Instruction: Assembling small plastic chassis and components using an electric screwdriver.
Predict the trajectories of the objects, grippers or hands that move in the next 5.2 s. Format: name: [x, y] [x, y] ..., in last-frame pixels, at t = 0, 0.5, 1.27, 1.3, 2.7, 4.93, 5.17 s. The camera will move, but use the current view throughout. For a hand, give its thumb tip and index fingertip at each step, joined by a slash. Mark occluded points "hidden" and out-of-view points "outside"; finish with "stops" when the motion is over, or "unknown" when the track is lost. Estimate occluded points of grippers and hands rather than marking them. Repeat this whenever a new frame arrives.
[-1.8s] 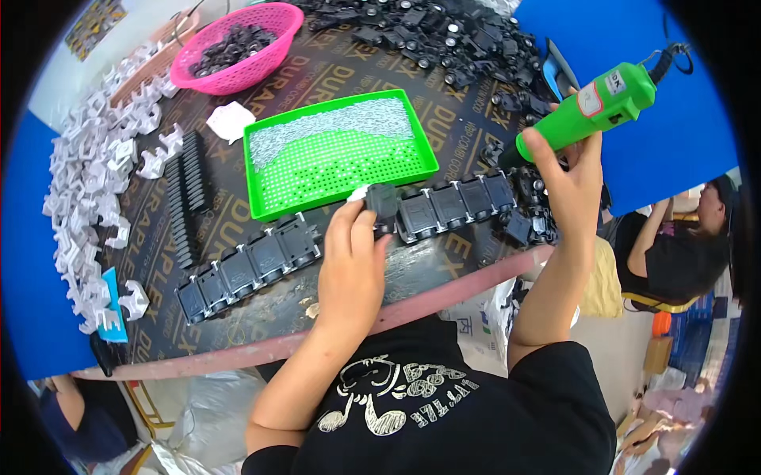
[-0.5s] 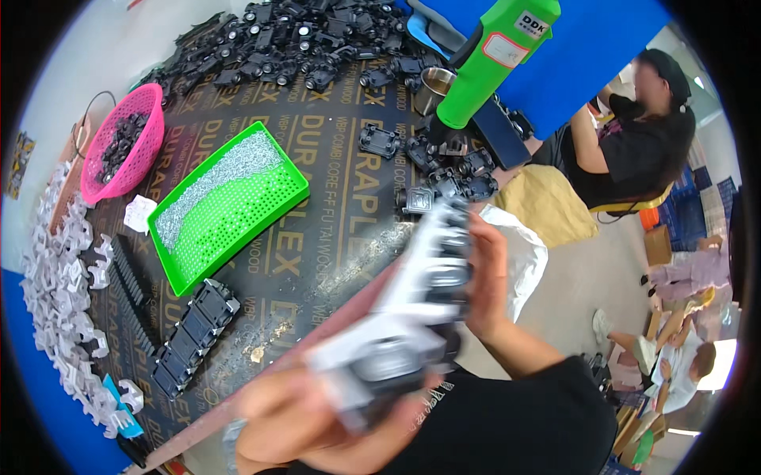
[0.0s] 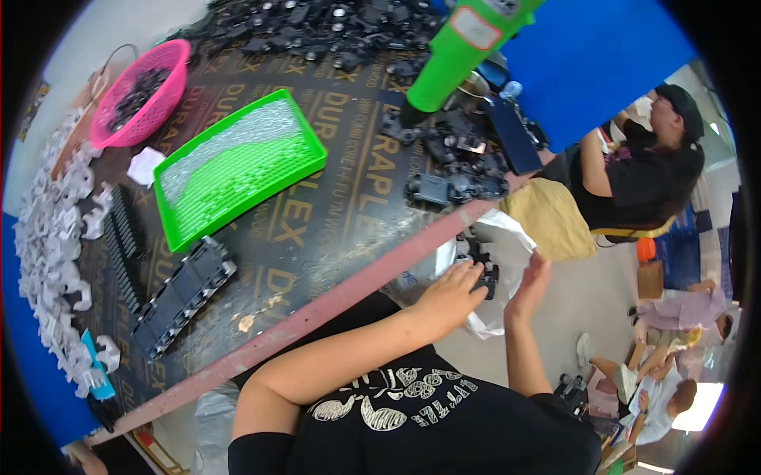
green electric screwdriver: [464, 42] [542, 74] [415, 89] [412, 91] [483, 153] [467, 137] [443, 63]
row of black and white toy car chassis: [184, 294] [184, 294] [244, 254] [244, 255] [250, 264] stops
left hand: [464, 313]/[484, 287] [186, 362]/[126, 341] [298, 288]/[263, 232] [304, 285]/[271, 228] [326, 251]/[289, 201] [321, 256]/[285, 204] [321, 254]/[282, 204]
right hand: [547, 266]/[537, 254] [492, 64]/[521, 42] [266, 87]/[280, 60] [265, 89]/[279, 64] [259, 150]/[291, 101] [244, 152]/[257, 115] [286, 70]/[300, 45]

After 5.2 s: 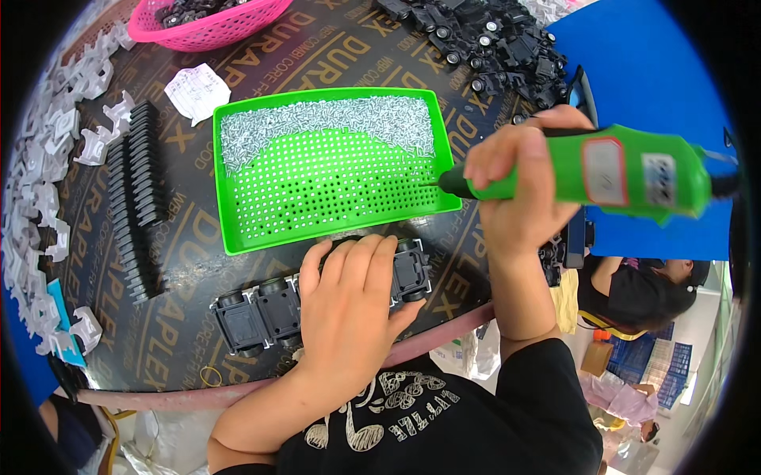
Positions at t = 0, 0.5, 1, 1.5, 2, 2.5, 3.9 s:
green electric screwdriver: [589, 172] [593, 182] [599, 334] [573, 347] [623, 275] [570, 160] [610, 258]
left hand: [408, 304]/[391, 240] [403, 307]/[388, 244] [404, 306]/[398, 241] [404, 307]/[403, 241] [403, 309]/[398, 243] [404, 310]/[389, 242] [397, 359]/[346, 278]
right hand: [529, 134]/[550, 111] [541, 144]/[558, 119] [552, 346]/[589, 288] [482, 366]/[506, 338] [589, 270]/[612, 206] [489, 121]/[510, 95] [569, 224]/[586, 192]

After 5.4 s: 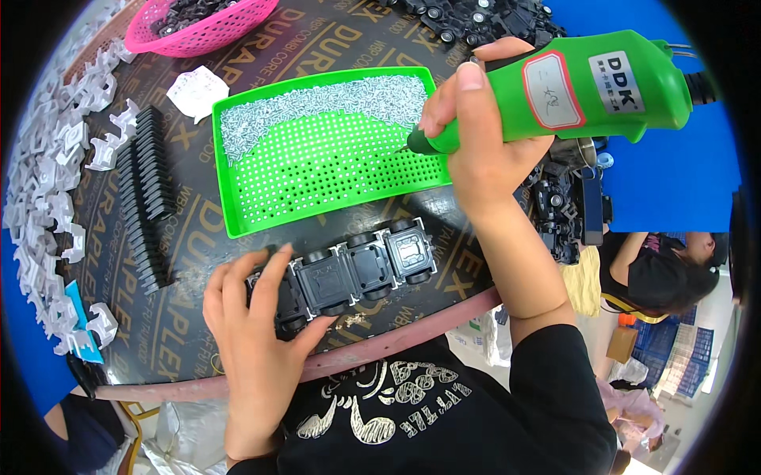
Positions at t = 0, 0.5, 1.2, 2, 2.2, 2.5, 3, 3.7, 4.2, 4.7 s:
green electric screwdriver: [553, 93] [655, 292] [575, 238] [549, 96] [616, 152] [580, 313] [579, 287] [611, 291] [613, 303] [570, 343]
row of black and white toy car chassis: [327, 280] [358, 270] [351, 273] stops
left hand: [321, 324]/[284, 254] [410, 301]/[388, 226] [400, 293]/[384, 231] [408, 299]/[383, 234] [415, 297]/[382, 227] [408, 291]/[381, 232] [411, 292]/[383, 231] [411, 293]/[384, 228] [409, 293]/[384, 231] [408, 294]/[379, 233]
right hand: [468, 70]/[483, 45] [624, 286]/[647, 192] [428, 262]/[471, 207] [445, 76]/[466, 48] [569, 112]/[566, 55] [503, 327]/[550, 237] [512, 310]/[544, 224] [592, 298]/[605, 236] [595, 298]/[609, 247] [465, 365]/[482, 330]

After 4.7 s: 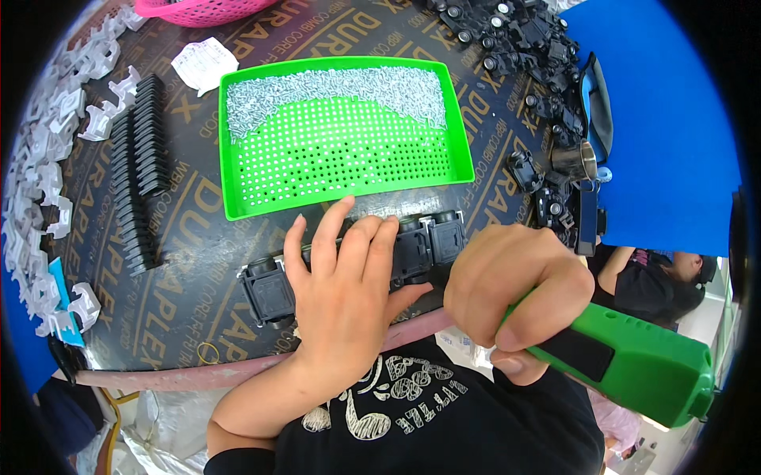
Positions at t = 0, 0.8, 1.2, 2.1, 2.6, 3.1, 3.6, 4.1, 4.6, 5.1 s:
green electric screwdriver: [583, 344] [576, 125] [645, 196] [586, 254] [568, 125] [656, 288] [569, 351] [650, 256] [618, 250] [658, 228]
left hand: [408, 290]/[387, 226] [415, 287]/[392, 219] [414, 287]/[394, 219] [412, 286]/[388, 224] [417, 285]/[392, 219] [414, 287]/[397, 218] [407, 287]/[392, 221] [419, 319]/[369, 231] [441, 363]/[409, 262] [407, 303]/[401, 250]
right hand: [481, 364]/[502, 330] [493, 85]/[509, 56] [607, 163]/[611, 104] [521, 246]/[549, 197] [486, 94]/[500, 59] [636, 285]/[656, 205] [465, 374]/[494, 332] [640, 217]/[647, 185] [604, 219]/[606, 186] [624, 181]/[617, 114]

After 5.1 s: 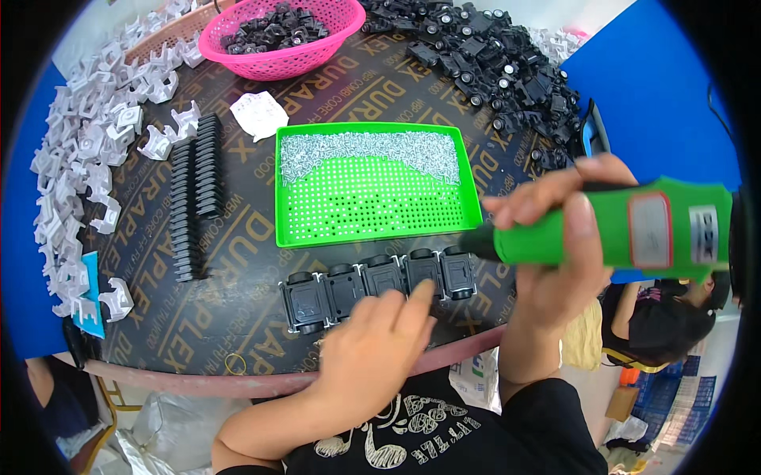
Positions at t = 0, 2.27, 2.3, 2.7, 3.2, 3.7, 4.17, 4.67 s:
green electric screwdriver: [618, 229] [488, 268] [489, 269] [523, 186] [529, 184] [510, 300] [453, 278] [538, 187]
left hand: [423, 333]/[419, 284] [381, 327]/[378, 271] [382, 328]/[378, 272] [384, 330]/[377, 263] [384, 325]/[376, 266] stops
right hand: [577, 197]/[575, 149] [446, 268]/[480, 220] [453, 264]/[484, 217] [484, 158]/[494, 130] [485, 160]/[495, 132] [531, 343]/[527, 234] [394, 321]/[435, 237] [511, 158]/[509, 128]

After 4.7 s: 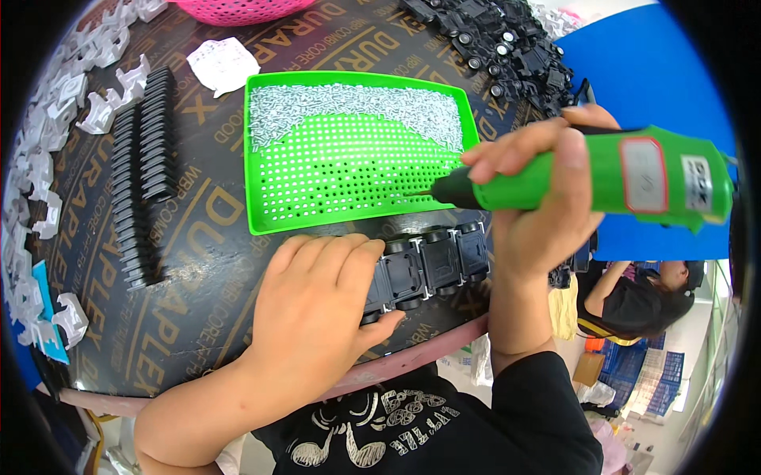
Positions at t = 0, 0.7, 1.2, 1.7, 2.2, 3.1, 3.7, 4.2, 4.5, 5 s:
green electric screwdriver: [601, 178] [616, 191] [623, 323] [600, 367] [601, 176] [610, 338] [589, 359] [632, 249] [619, 247] [639, 220]
left hand: [381, 316]/[379, 250] [380, 313]/[377, 249] [378, 309]/[382, 246] [377, 313]/[381, 250] [383, 318]/[380, 251] [379, 312]/[381, 248] [385, 309]/[381, 252] [361, 369]/[341, 283] [359, 354]/[343, 265] [382, 343]/[429, 282]
right hand: [579, 141]/[569, 103] [600, 152]/[586, 110] [646, 328]/[647, 231] [520, 385]/[559, 311] [564, 143]/[557, 99] [618, 383]/[643, 268] [516, 386]/[552, 289] [622, 212]/[614, 201] [606, 213]/[600, 203] [634, 185]/[621, 141]

